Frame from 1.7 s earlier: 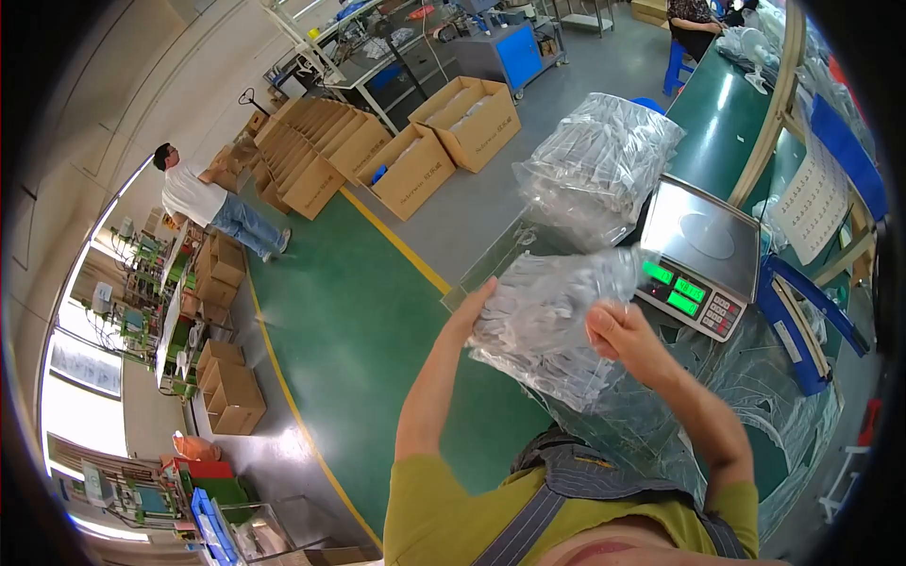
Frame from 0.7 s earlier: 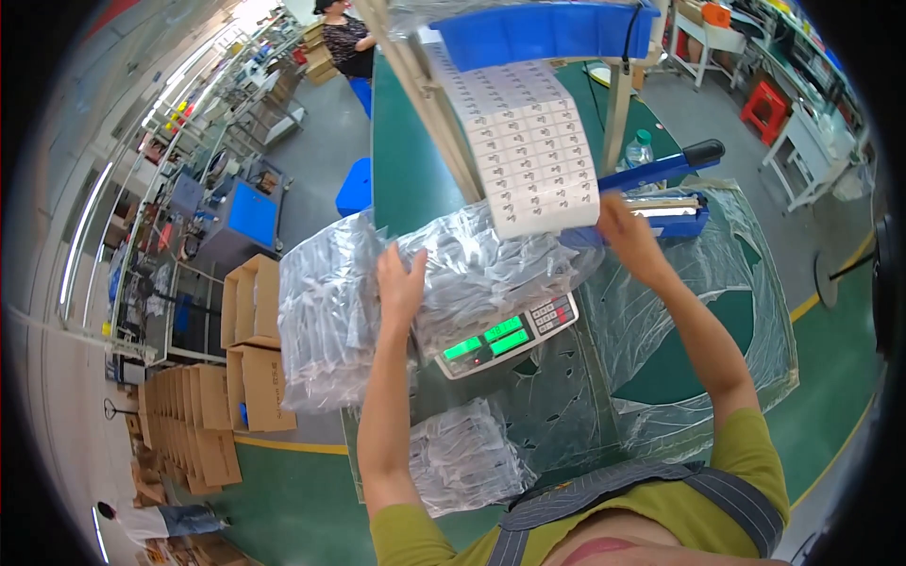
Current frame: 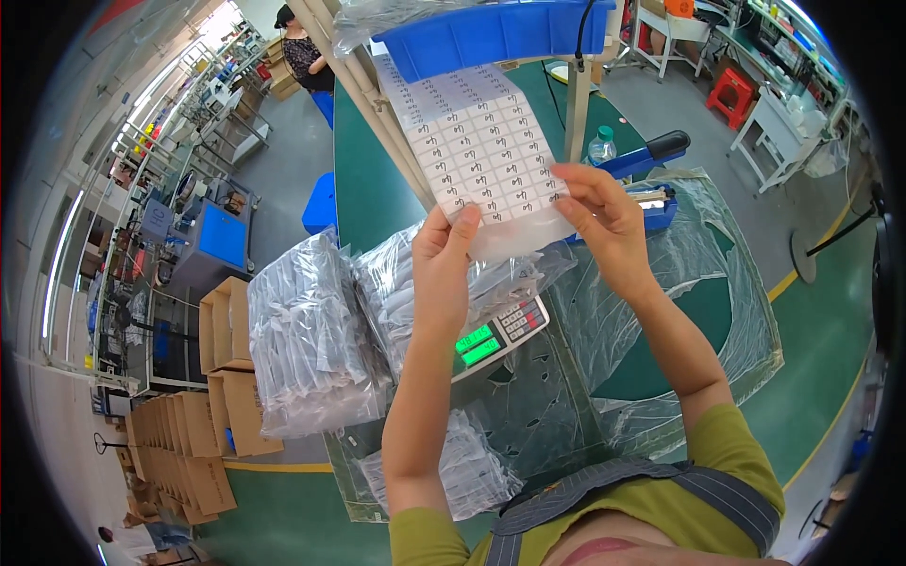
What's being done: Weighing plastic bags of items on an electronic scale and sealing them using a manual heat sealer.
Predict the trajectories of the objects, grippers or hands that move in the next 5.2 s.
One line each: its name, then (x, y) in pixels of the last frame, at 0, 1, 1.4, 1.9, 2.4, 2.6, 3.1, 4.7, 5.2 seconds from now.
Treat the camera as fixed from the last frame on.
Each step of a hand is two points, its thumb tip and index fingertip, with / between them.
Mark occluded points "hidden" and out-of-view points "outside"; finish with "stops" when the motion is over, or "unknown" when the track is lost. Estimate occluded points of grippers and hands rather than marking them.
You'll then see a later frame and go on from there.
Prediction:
clear plastic bag of grey items: (474, 283) (428, 290) (457, 270) (447, 272) (419, 412) (641, 381) (706, 318) (620, 270) (622, 271)
white sheet of printed labels: (481, 153) (475, 130) stops
blue manual heat sealer: (640, 205) (640, 205) (640, 205) (640, 205) (640, 205) (640, 205) (640, 205) (596, 212) (592, 207)
left hand: (470, 208)/(481, 190) (382, 414)/(389, 400) (392, 416)/(401, 403) (405, 412)/(418, 403) (349, 341)/(346, 318) (502, 220)/(533, 215) (622, 325)/(643, 327) (548, 196)/(546, 201) (547, 204)/(539, 207)
right hand: (562, 204)/(554, 176) (439, 261)/(434, 252) (558, 208)/(565, 202) (562, 238)/(566, 255) (498, 217)/(529, 240) (682, 212)/(684, 237) (752, 295)/(749, 284) (637, 194)/(630, 206) (645, 175)/(642, 167)

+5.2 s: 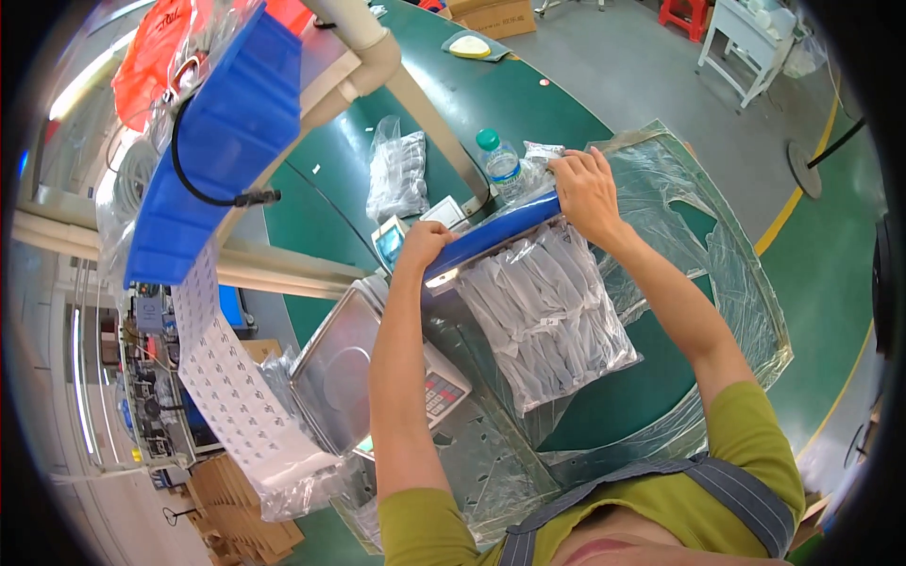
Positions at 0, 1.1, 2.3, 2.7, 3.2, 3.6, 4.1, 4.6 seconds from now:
clear plastic bag of grey items: (545, 314) (580, 319) (706, 285) stops
clear plastic bag of grey items: (402, 518) (402, 518) (413, 520) (410, 515) (352, 531) (330, 391) (337, 393) (337, 393)
white sheet of printed labels: (234, 389) (234, 389) (234, 389) (234, 389) (234, 389) (234, 389) (234, 389) (271, 293)
left hand: (453, 235)/(446, 239) (527, 318)/(512, 303) (486, 517)/(498, 508) (439, 545)/(444, 537) (387, 531)/(412, 499) (304, 399)/(306, 387) (237, 366)/(240, 324) (269, 377)/(279, 348)
right hand: (560, 173)/(553, 162) (607, 297)/(615, 269) (466, 503)/(478, 501) (472, 509)/(486, 513) outside (384, 358)/(411, 366) (312, 331)/(301, 288) (328, 387)/(304, 366)

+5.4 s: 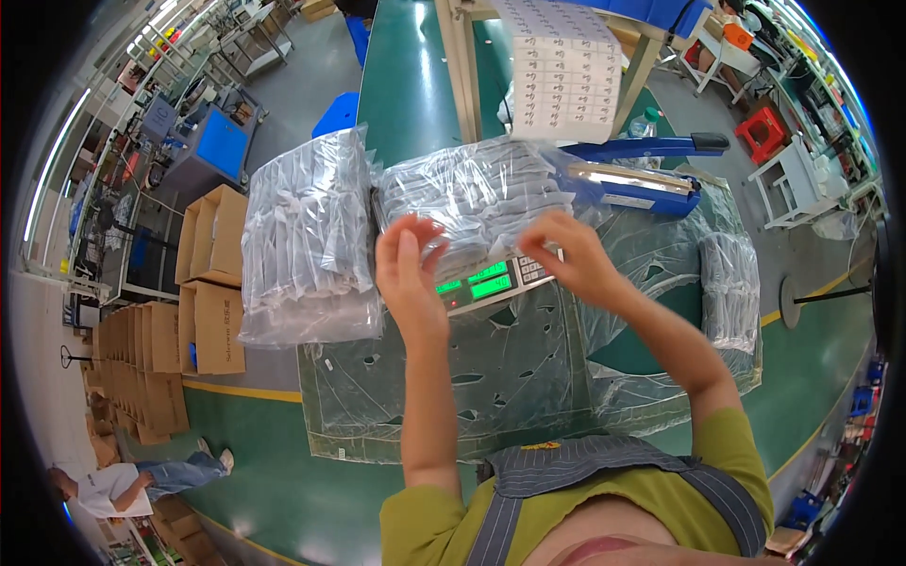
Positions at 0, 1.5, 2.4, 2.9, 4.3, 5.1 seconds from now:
clear plastic bag of grey items: (474, 202) (487, 208) (446, 189) (669, 351) (642, 248) (635, 240)
left hand: (405, 234)/(413, 215) (453, 352)/(464, 345) (459, 345)/(468, 332) (587, 216)/(605, 228) (587, 135)/(576, 131) (590, 158)/(578, 163)
right hand: (533, 250)/(529, 242) (610, 190)/(609, 195) (560, 90)/(557, 100) (750, 229)/(753, 244) (672, 180)/(664, 195) (707, 177)/(701, 173)

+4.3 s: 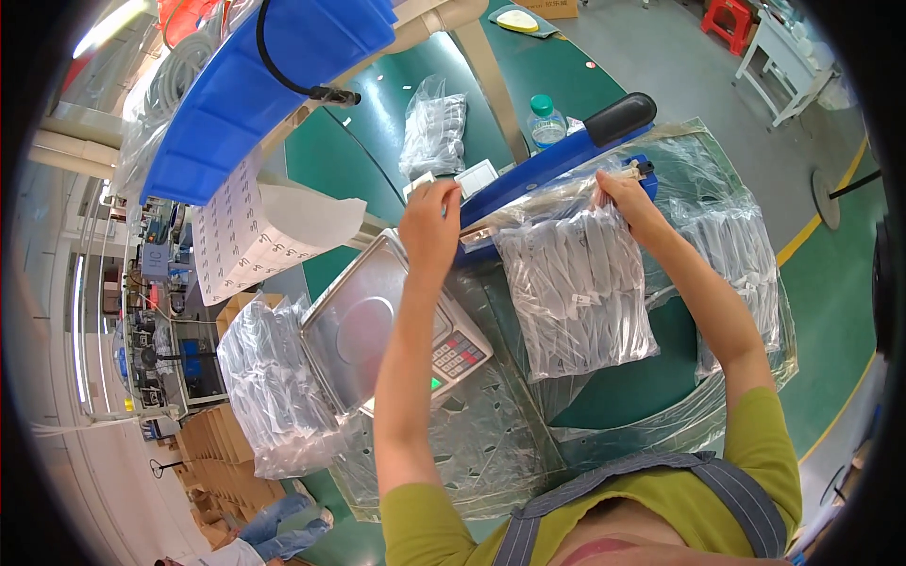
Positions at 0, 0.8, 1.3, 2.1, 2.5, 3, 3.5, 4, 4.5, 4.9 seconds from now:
clear plastic bag of grey items: (576, 290) (565, 282) (565, 282) (569, 283) (589, 280) (694, 313) (735, 292) (721, 284) (733, 295) (733, 295)
clear plastic bag of grey items: (276, 385) (276, 385) (276, 385) (276, 385) (276, 385) (276, 385) (276, 385) (276, 385) (284, 368) (293, 396)
left hand: (451, 189)/(443, 185) (489, 192)/(483, 199) (486, 192)/(478, 196) (523, 265)/(510, 249) (559, 334)/(531, 298) (648, 395)/(633, 345) (732, 269)/(707, 254) (672, 300)/(657, 282) (257, 437)/(266, 435) (250, 459)/(261, 454)
right hand: (601, 172)/(596, 197) (648, 146)/(638, 145) (604, 152)/(598, 145) (656, 201)/(662, 180) (654, 296)/(657, 249) (768, 368)/(773, 304) (777, 243)/(779, 241) (738, 250)/(745, 223) (416, 453)/(411, 444) (254, 454)/(259, 467)

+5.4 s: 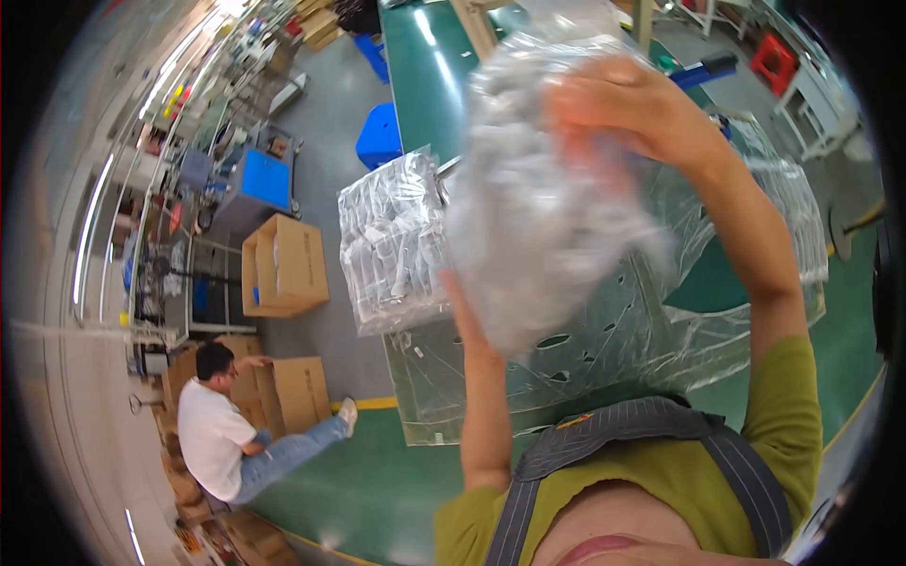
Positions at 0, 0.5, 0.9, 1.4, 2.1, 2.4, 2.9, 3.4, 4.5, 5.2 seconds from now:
clear plastic bag of grey items: (552, 191) (545, 177) (583, 155) (583, 155) (533, 172) (521, 179) (535, 179) (667, 148) (726, 225) (693, 184)
white sheet of printed labels: (600, 16) (600, 16) (585, 32) (584, 34) (576, 17) stops
left hand: (453, 268)/(490, 242) (472, 195)/(456, 198) (570, 71)/(569, 59) (585, 71)/(592, 66) (466, 252)/(467, 237) (470, 289)/(480, 277) (477, 299)/(488, 288) (518, 175)/(507, 152) (658, 213)/(670, 223) (608, 92)/(601, 93)
right hand: (562, 103)/(563, 148) (608, 152)/(616, 163) (653, 74)/(655, 44) (650, 82)/(647, 69) (538, 162)/(537, 155) (615, 127)/(618, 113) (654, 173)/(648, 196) (708, 87)/(707, 117) (765, 235)/(748, 213) (697, 116)/(695, 133)

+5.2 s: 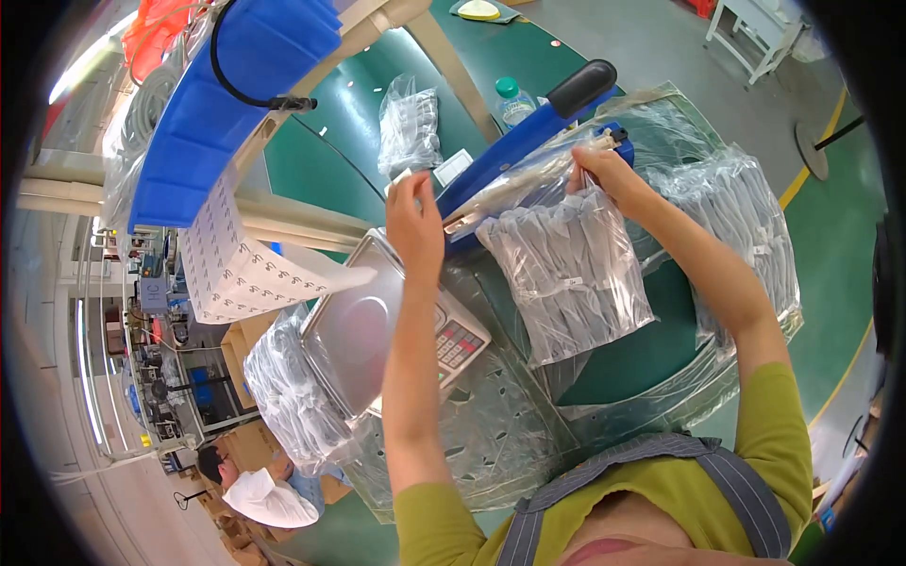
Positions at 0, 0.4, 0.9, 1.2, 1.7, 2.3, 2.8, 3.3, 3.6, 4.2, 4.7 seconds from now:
clear plastic bag of grey items: (566, 276) (556, 260) (556, 260) (556, 260) (558, 257) (762, 236) (748, 246) stops
clear plastic bag of grey items: (294, 393) (294, 393) (294, 393) (294, 393) (294, 393) (294, 393) (294, 393) (308, 378) (303, 401) (284, 467) (376, 337)
blue manual heat sealer: (527, 181) (519, 177) (511, 177) (501, 184) (524, 184) stops
left hand: (425, 184)/(423, 183) (459, 178)/(460, 181) (461, 180)/(456, 181) (504, 266)/(468, 256) (517, 253)/(500, 244) (740, 233)/(708, 215) (693, 251)/(666, 230) (305, 453)/(312, 449) (294, 475)/(303, 472) (292, 478)/(291, 461) (287, 400)/(306, 362)
right hand: (572, 150)/(572, 180) (574, 134)/(571, 151) (577, 113)/(577, 108) (579, 110)/(579, 107) (590, 225)/(601, 203) (806, 191)/(790, 185) (767, 199)/(774, 172) (460, 435)/(451, 427) (333, 474)/(341, 466) (205, 497)/(238, 504) (361, 323)/(392, 343)

